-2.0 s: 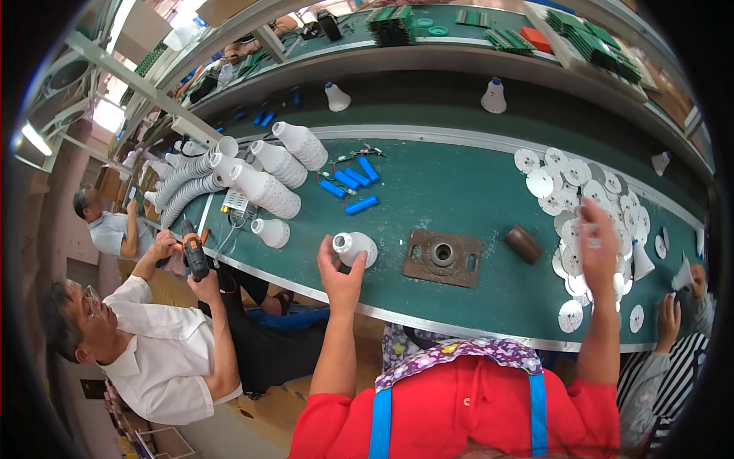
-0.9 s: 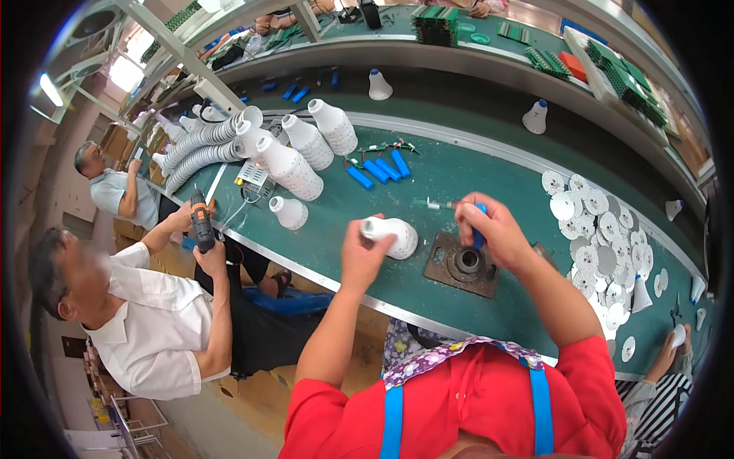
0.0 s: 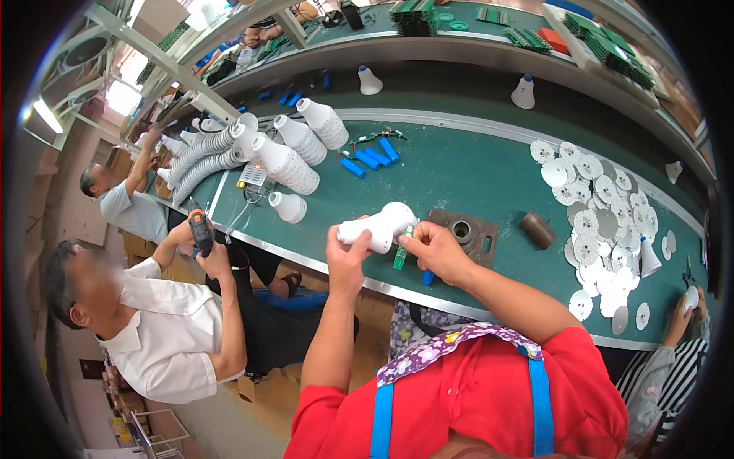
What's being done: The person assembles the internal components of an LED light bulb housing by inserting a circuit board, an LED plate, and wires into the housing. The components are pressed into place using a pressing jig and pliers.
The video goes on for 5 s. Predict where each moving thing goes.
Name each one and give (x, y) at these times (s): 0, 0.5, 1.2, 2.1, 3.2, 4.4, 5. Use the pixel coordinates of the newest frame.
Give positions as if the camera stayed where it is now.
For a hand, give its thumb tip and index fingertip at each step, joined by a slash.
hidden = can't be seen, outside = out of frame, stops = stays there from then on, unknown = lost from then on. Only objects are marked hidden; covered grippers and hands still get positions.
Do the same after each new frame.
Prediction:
white plastic bulb housing: (367, 233) (349, 255) (416, 268) (436, 262) (456, 283) (450, 290) (450, 292)
blue battery with wired circuit board: (425, 272) (441, 271) (477, 275) (463, 293) (459, 305) hidden hidden
left hand: (364, 230)/(356, 223) (329, 253)/(339, 239) (384, 255)/(414, 248) (414, 267)/(422, 249) (448, 301)/(451, 268) (442, 306)/(443, 274) (442, 309)/(443, 277)
right hand: (401, 241)/(414, 249) (435, 225)/(440, 239) (482, 250)/(484, 246) (470, 283)/(466, 271) (475, 291)/(464, 285) (466, 297)/(454, 289) (462, 299)/(448, 294)

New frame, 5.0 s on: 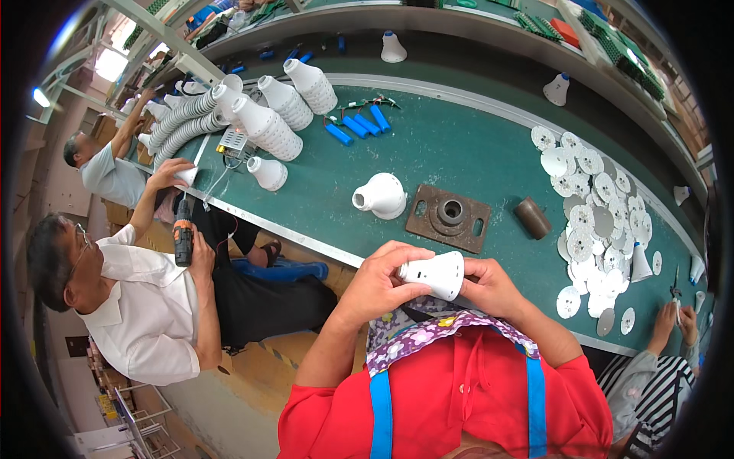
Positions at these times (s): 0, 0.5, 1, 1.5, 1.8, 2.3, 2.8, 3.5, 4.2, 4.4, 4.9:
white plastic bulb housing: (437, 274) (438, 277) (437, 275) (437, 259) (438, 258) (439, 255) (420, 245) (434, 258) (423, 263) (416, 269) (427, 271)
blue battery with wired circuit board: hidden hidden hidden hidden hidden hidden (452, 273) (473, 258) (446, 270) (435, 272) (448, 278)
left hand: (427, 292)/(431, 258) (427, 295)/(431, 261) (427, 293)/(431, 260) (426, 283)/(397, 248) (414, 278)/(407, 261) (415, 270)/(425, 263) (381, 257)/(393, 229) (406, 270)/(416, 256) (400, 272)/(408, 261) (390, 275)/(396, 265) (405, 275)/(407, 260)
right hand: (449, 283)/(434, 276) (450, 281)/(437, 280) (452, 283)/(435, 278) (448, 277)/(436, 266) (449, 280)/(440, 266) (449, 275)/(445, 264) (451, 304)/(432, 307) (476, 285)/(476, 251) (451, 290)/(452, 268) (448, 293)/(445, 269) (460, 295)/(455, 271)

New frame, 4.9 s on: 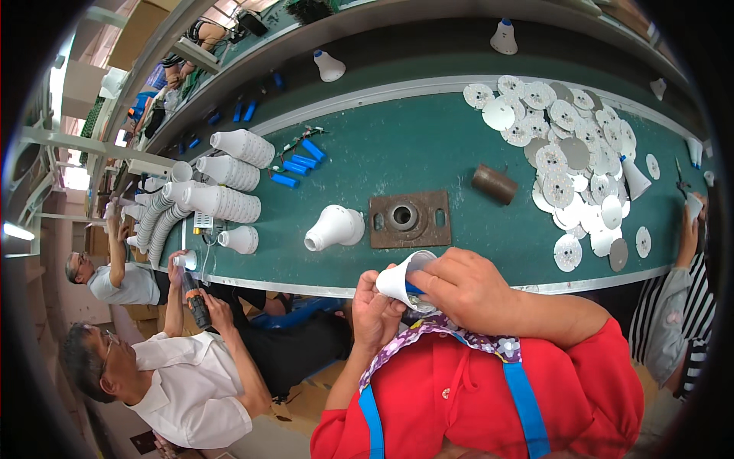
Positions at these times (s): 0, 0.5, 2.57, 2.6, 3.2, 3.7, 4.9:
white plastic bulb housing: (404, 280) (404, 223) (399, 222) (399, 222) (401, 223) (407, 210) (405, 211)
blue battery with wired circuit board: (413, 287) hidden (401, 225) (402, 225) (400, 220) (411, 217) (404, 218)
brown metal pressing cylinder: (494, 184) (494, 184) hidden hidden hidden (489, 178) (379, 205)
left hand: (384, 291)/(382, 277) (383, 232)/(385, 209) (392, 223)/(394, 208) (391, 224)/(394, 208) (393, 219)/(395, 206) (397, 212)/(400, 204) (377, 208)/(403, 200)
right hand: (433, 298)/(417, 279) (430, 236)/(414, 222) (445, 176)/(429, 159) (443, 180)/(425, 163) (415, 215)/(381, 202) (488, 195)/(486, 152) (405, 215)/(367, 189)

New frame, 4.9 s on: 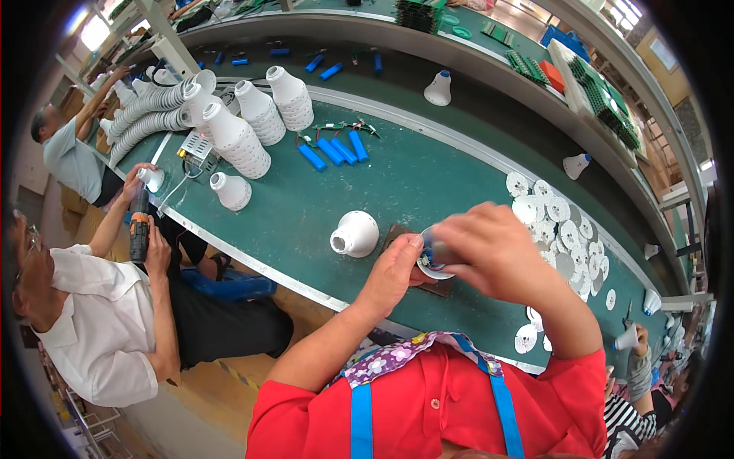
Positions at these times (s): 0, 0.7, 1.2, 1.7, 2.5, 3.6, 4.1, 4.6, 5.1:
white plastic bulb housing: (434, 255) (436, 258) (440, 259) (441, 250) (422, 225) (543, 261) (593, 300) (603, 283) (602, 306)
white plastic bulb housing: (354, 234) (354, 234) (354, 234) (354, 234) (354, 234) (354, 234) (354, 234) (362, 232) (361, 217)
blue battery with wired circuit board: (429, 259) hidden hidden (435, 257) (518, 272) (575, 300) hidden hidden hidden
brown metal pressing cylinder: (447, 248) (439, 253) (442, 250) (463, 240) (487, 259) (497, 265) stops
left hand: (413, 240)/(432, 242) (418, 238)/(434, 240) (419, 240)/(435, 242) (413, 236)/(432, 239) (420, 237)/(409, 186) (470, 280)/(472, 239) (313, 225)/(291, 198) (352, 241)/(339, 216) (353, 228)/(343, 204)
right hand: (457, 265)/(446, 229) (452, 271)/(434, 239) (457, 271)/(438, 239) (462, 261)/(447, 223) (478, 270)/(496, 238) (544, 282)/(559, 264) (591, 310)/(602, 314) (599, 281)/(614, 275) (462, 216)/(468, 189)

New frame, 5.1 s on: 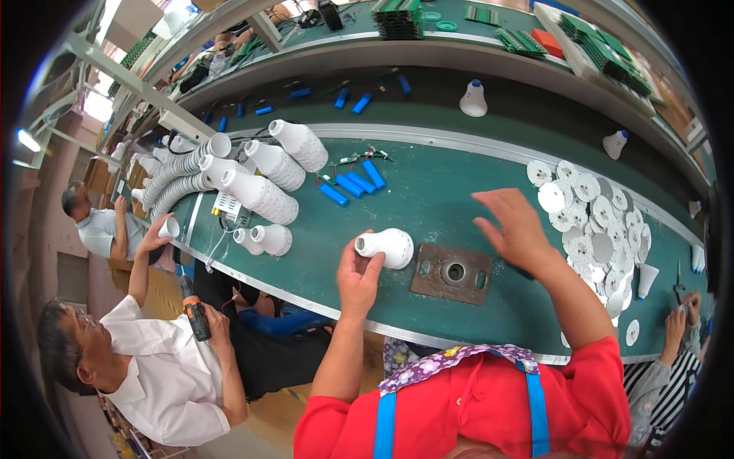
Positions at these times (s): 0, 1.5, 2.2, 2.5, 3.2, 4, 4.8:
white plastic bulb housing: (384, 247) (393, 307) (437, 364) (430, 369) (461, 321) (471, 327) (474, 333)
blue battery with wired circuit board: (374, 173) (437, 199) (498, 306) (509, 331) (502, 335) (502, 353) (501, 353)
left hand: (381, 256)/(369, 235) (393, 266)/(404, 245) (454, 315)/(459, 323) (460, 326)/(460, 338) (428, 301)/(442, 289) (445, 324)/(449, 303) (442, 334)/(451, 310)
right hand: (482, 223)/(482, 196) (443, 188)/(426, 172) (496, 298)/(483, 285) (488, 332)/(488, 322) (480, 332)/(482, 321) (480, 324)/(466, 323) (490, 330)/(470, 323)

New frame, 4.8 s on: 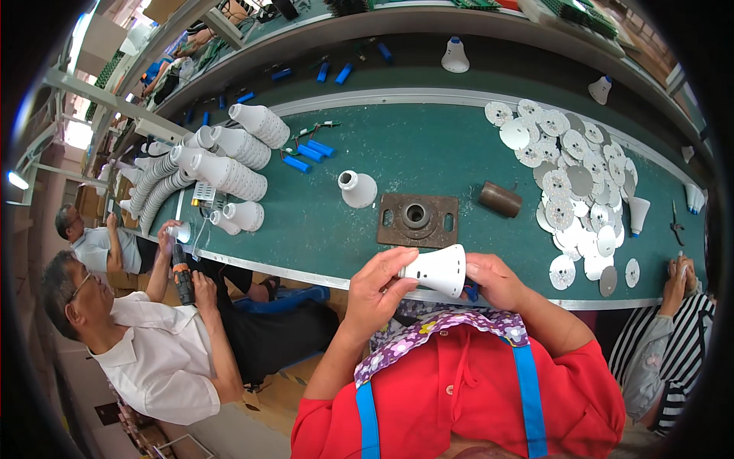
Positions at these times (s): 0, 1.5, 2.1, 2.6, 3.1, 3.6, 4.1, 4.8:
white plastic bulb housing: (437, 271) (412, 251) (407, 258) (406, 266) (388, 276) (406, 269) (413, 201) (404, 203)
blue battery with wired circuit board: (471, 291) (467, 268) (456, 265) (430, 268) (413, 263) (421, 259) (414, 212) hidden
left hand: (410, 281)/(414, 253) (388, 267)/(397, 253) (384, 271)/(391, 249) (384, 276)/(390, 255) (370, 264)/(380, 251) (395, 265)/(394, 243) (394, 214)/(399, 204) (394, 209)/(404, 196)
right hand: (460, 271)/(439, 266) (463, 284)/(459, 261) (459, 288)/(452, 275) (457, 290)/(456, 281) (437, 291)/(431, 271) (441, 292)/(445, 280) (434, 213)/(430, 205) (422, 215)/(421, 211)

